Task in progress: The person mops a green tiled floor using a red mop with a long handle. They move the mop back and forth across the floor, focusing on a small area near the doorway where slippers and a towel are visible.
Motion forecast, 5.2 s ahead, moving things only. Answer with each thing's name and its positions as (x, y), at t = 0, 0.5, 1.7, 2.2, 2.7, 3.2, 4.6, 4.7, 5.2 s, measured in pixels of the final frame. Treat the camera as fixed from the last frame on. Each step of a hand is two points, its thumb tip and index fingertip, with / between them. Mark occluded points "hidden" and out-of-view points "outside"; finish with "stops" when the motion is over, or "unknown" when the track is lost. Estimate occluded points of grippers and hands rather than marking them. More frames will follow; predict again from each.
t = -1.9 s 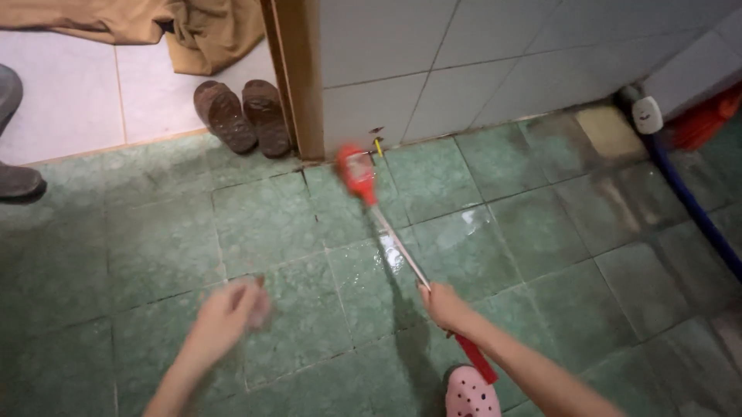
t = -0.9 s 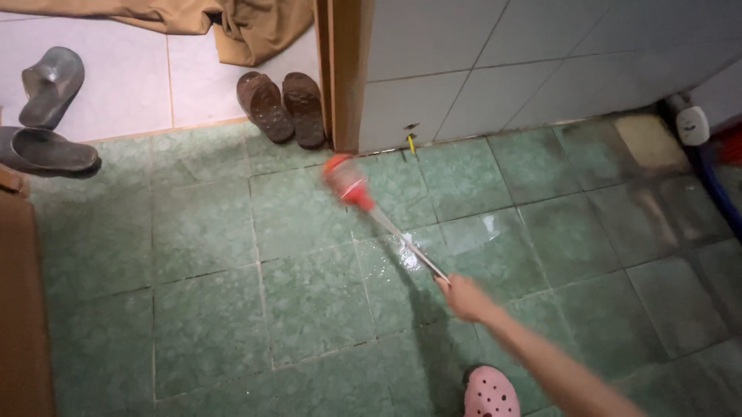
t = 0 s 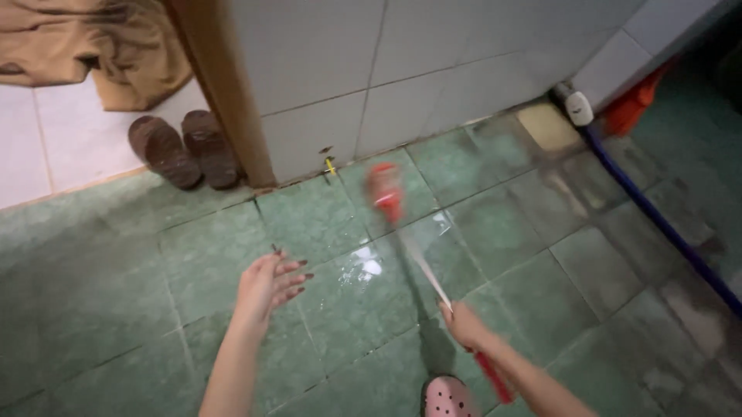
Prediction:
red long-handled scrub mop: (434, 279) (426, 263) (459, 244) (472, 236) (493, 223) (490, 228) (449, 245) (448, 250) (468, 253)
left hand: (281, 255)/(288, 258) (274, 253)/(285, 251) (262, 239)/(268, 240) (240, 239)/(253, 238) (237, 233)/(249, 232) (245, 227)/(254, 229) (254, 229)/(267, 226) stops
right hand: (441, 304)/(447, 322) (451, 298)/(461, 310) (481, 276)/(485, 286) (489, 268)/(496, 277) (496, 246)/(498, 261) (496, 254)/(496, 272) (479, 284)/(489, 299) (484, 287)/(501, 294) (500, 296)/(512, 310)

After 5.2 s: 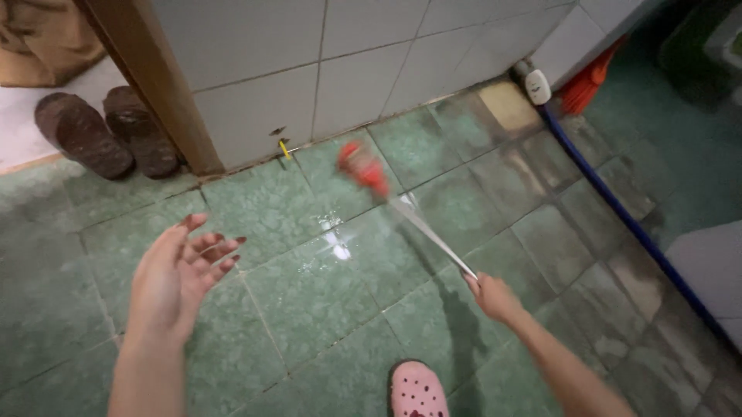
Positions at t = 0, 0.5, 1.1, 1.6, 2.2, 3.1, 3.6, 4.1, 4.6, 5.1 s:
red long-handled scrub mop: (434, 236) (441, 233) (456, 234) (477, 250) (493, 262) (405, 275) (364, 301) (110, 338) (28, 382) (51, 414)
left hand: (184, 225)/(203, 220) (188, 223)/(204, 222) (190, 233)/(208, 224) (184, 230)/(199, 225) (190, 232)/(205, 228) (208, 244)/(225, 237) (305, 333)/(309, 351) (163, 342)/(185, 352) outside/(25, 364) outside/(34, 365)
right hand: (465, 278)/(477, 290) (461, 271)/(463, 286) (452, 264)/(448, 286) (488, 287)/(489, 308) (499, 299)/(506, 321) (454, 318)/(457, 322) (421, 346)/(426, 352) (241, 347)/(253, 346) (109, 406)/(140, 396) (186, 400)/(210, 388)

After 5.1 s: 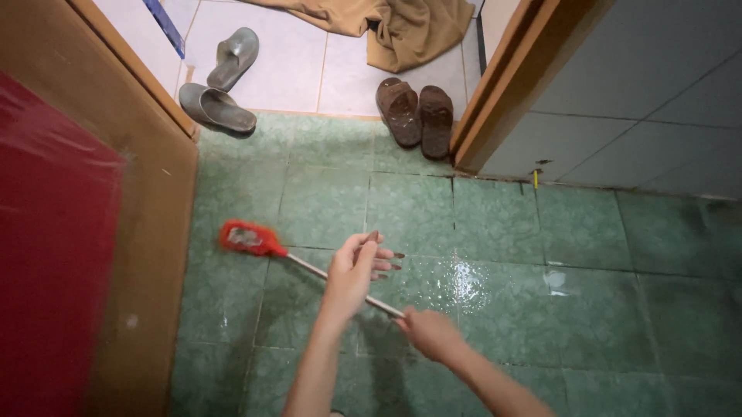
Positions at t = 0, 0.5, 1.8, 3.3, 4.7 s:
red long-handled scrub mop: (325, 276) (399, 275) (447, 275) (515, 299) (526, 290)
left hand: (373, 240)/(383, 241) (383, 243)/(390, 244) (372, 249)/(383, 254) (366, 247)/(353, 282) (375, 255)/(382, 274)
right hand: (396, 322)/(409, 325) (439, 315)/(452, 327) (474, 325)/(474, 348) (566, 344)/(588, 368) (560, 350)/(578, 381)

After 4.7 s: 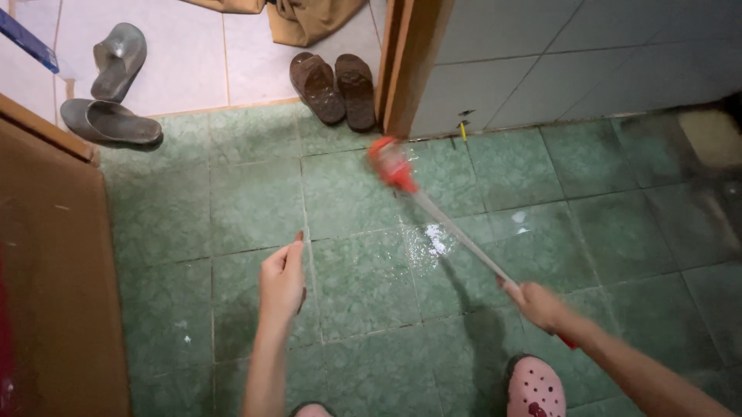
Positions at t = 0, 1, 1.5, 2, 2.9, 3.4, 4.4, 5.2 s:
red long-handled scrub mop: (466, 241) (410, 274) (400, 245) (391, 236) (318, 260) (309, 293) (296, 269) (283, 275)
left hand: (300, 246)/(311, 263) (308, 252)/(314, 272) (295, 255)/(307, 272) (299, 255)/(309, 270) (265, 250)/(264, 279) (255, 259)/(259, 282) (228, 294)/(233, 317) (230, 294)/(233, 315)
right hand: (503, 289)/(523, 313) (458, 297)/(485, 311) (440, 280)/(462, 303) (419, 284)/(438, 308) (358, 314)/(369, 335) (358, 329)/(381, 343) (317, 319)/(325, 343) (312, 321)/(326, 345)

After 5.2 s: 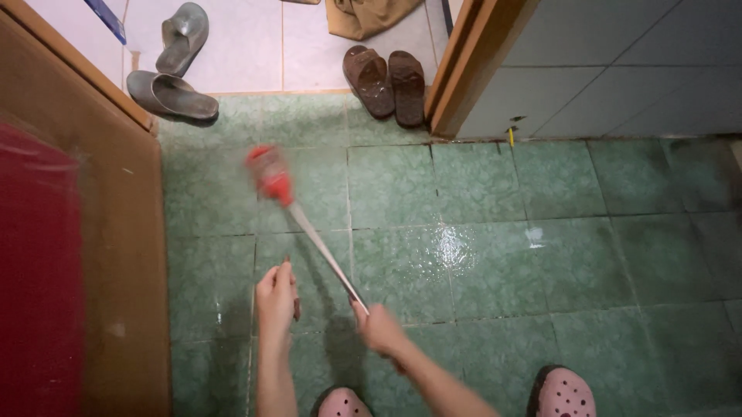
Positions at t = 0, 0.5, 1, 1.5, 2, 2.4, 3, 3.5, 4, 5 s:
red long-handled scrub mop: (328, 256) (333, 242) (285, 234) (289, 246) (303, 249) (299, 245) (316, 232) (322, 246) (346, 264) (410, 256)
left hand: (287, 266)/(288, 286) (283, 264)/(287, 289) (274, 272)/(279, 291) (275, 275)/(281, 293) (272, 275)/(276, 293) (272, 273)/(279, 289) (252, 262)/(264, 277) (264, 260)/(277, 279) (284, 261)/(292, 274) (294, 260)/(300, 276)
right hand: (353, 303)/(364, 329) (342, 285)/(345, 313) (301, 282)/(312, 296) (328, 287)/(343, 300) (346, 293)/(360, 308) (343, 285)/(357, 297) (329, 277)/(329, 302) (345, 296)/(348, 321) (396, 311)/(411, 323) (453, 308)/(469, 328)

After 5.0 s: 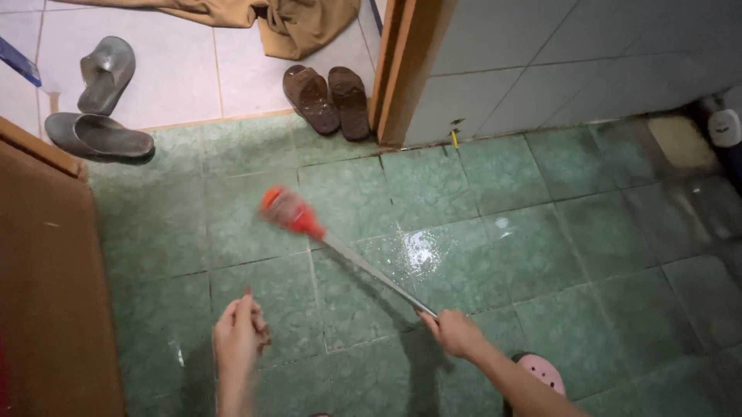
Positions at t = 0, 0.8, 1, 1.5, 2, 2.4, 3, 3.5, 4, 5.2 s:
red long-handled scrub mop: (373, 271) (400, 257) (396, 260) (375, 273) (382, 269) (388, 266) (421, 249) (444, 291) (479, 295) (400, 250)
left hand: (248, 297)/(258, 312) (263, 297)/(272, 311) (267, 295)/(278, 308) (273, 295)/(286, 308) (266, 297)/(275, 310) (266, 299)/(274, 311) (274, 291)/(285, 304) (287, 288)/(298, 302) (298, 286)/(306, 301) (385, 297)/(379, 317)
right hand: (421, 317)/(440, 334) (435, 308)/(446, 330) (419, 312)/(425, 338) (422, 315)/(432, 332) (431, 310)/(444, 330) (435, 295)/(456, 309) (453, 296)/(465, 317) (505, 318)/(535, 327) (549, 317)/(580, 325) (403, 288)/(419, 314)

